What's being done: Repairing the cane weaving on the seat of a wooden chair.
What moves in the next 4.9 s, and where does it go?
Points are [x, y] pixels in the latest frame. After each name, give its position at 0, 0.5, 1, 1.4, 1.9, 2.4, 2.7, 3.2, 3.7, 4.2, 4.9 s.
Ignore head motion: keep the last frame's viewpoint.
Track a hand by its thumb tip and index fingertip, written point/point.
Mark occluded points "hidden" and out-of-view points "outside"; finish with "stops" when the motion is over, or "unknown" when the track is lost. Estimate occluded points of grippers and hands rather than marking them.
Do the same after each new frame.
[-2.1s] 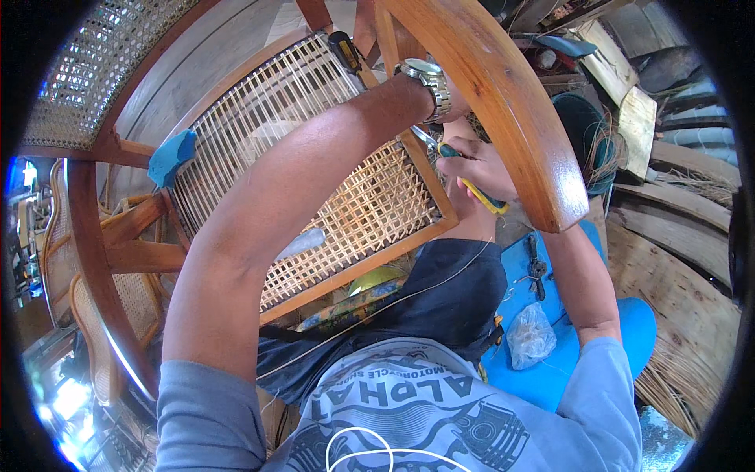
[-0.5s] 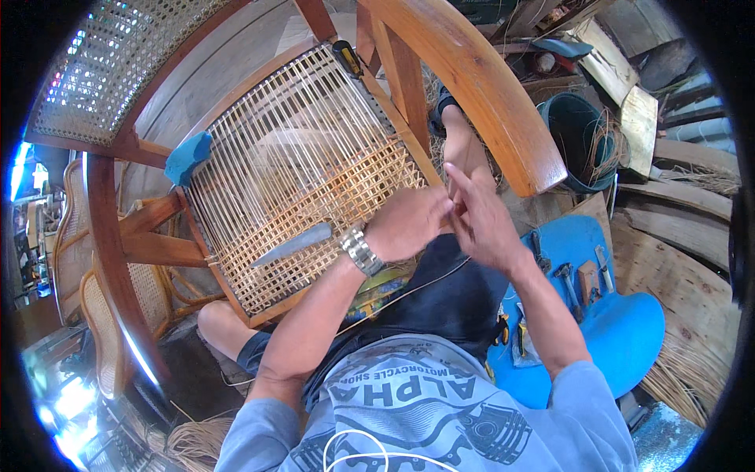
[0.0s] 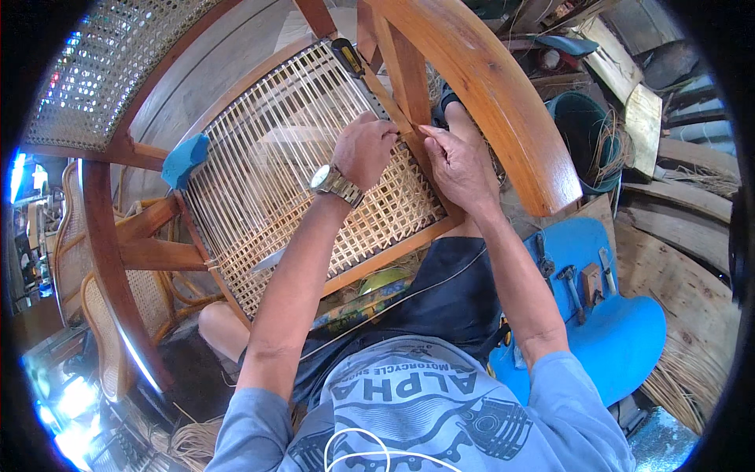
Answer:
long thin cane strand: [408, 127] [410, 130] [404, 129] [403, 127] [399, 129] [402, 129] [399, 126] [400, 128] [399, 128] [409, 147] [409, 179]
right hand: [426, 138]/[422, 126] [420, 143]/[417, 128] [415, 144]/[408, 132] [418, 141]/[408, 128] [415, 142]/[404, 127] [413, 136]/[405, 127] [414, 137]/[405, 125] [411, 137]/[404, 125] [408, 135]/[406, 126] [411, 131]/[406, 127] [413, 145]/[408, 127]

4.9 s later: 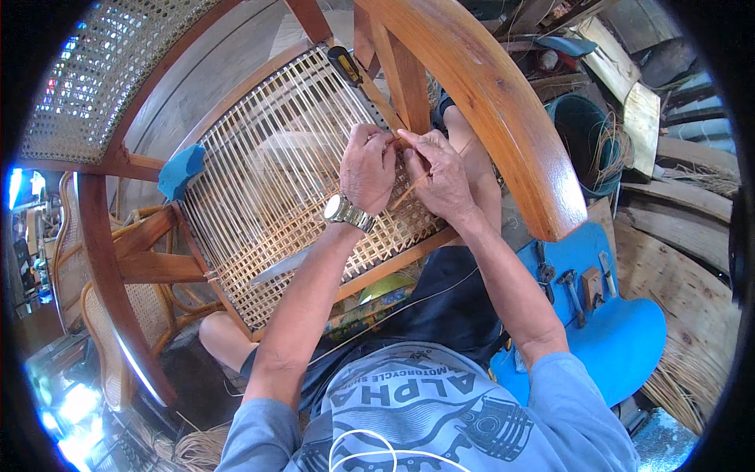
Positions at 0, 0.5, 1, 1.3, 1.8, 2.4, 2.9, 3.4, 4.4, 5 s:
long thin cane strand: [408, 189] [404, 170] [405, 181] [404, 166] [404, 173] [406, 172] [398, 142] [389, 152] [397, 137] [417, 137]
right hand: [412, 154]/[406, 135] [406, 148]/[399, 136] [409, 154]/[401, 138] [406, 149]/[397, 139] [408, 153]/[401, 140] [416, 150]/[411, 137] [404, 142]/[402, 141] [399, 134]/[401, 136] [402, 136]/[403, 141] [432, 133]/[432, 135]

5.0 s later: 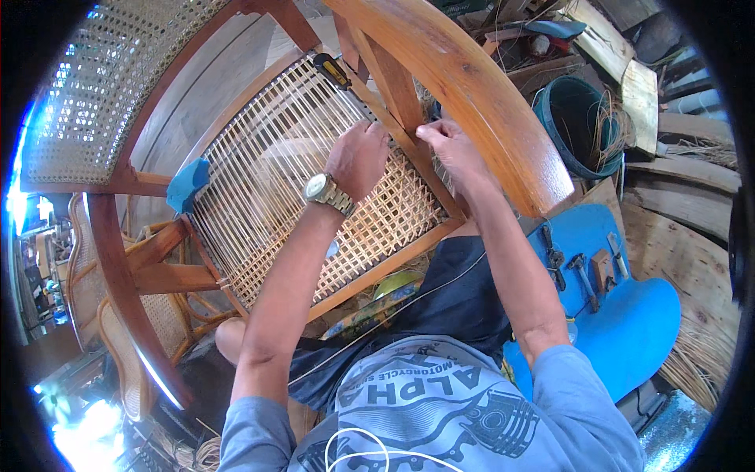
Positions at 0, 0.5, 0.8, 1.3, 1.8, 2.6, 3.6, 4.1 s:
long thin cane strand: [413, 133] [494, 111] [569, 141] [556, 183] [552, 192] hidden hidden hidden
left hand: [389, 140]/[385, 134] [379, 140]/[383, 134] [382, 141]/[381, 140] [386, 140]/[372, 145] [387, 139]/[376, 135] [384, 144]/[389, 138] [384, 148]/[390, 140] [370, 142]/[372, 134]
right hand: [427, 128]/[427, 130] [501, 104]/[494, 107] [581, 110]/[574, 110] [576, 153]/[568, 154] [574, 164]/[567, 166] [552, 163]/[544, 168] [549, 166]/[541, 170] [506, 171]/[505, 165]

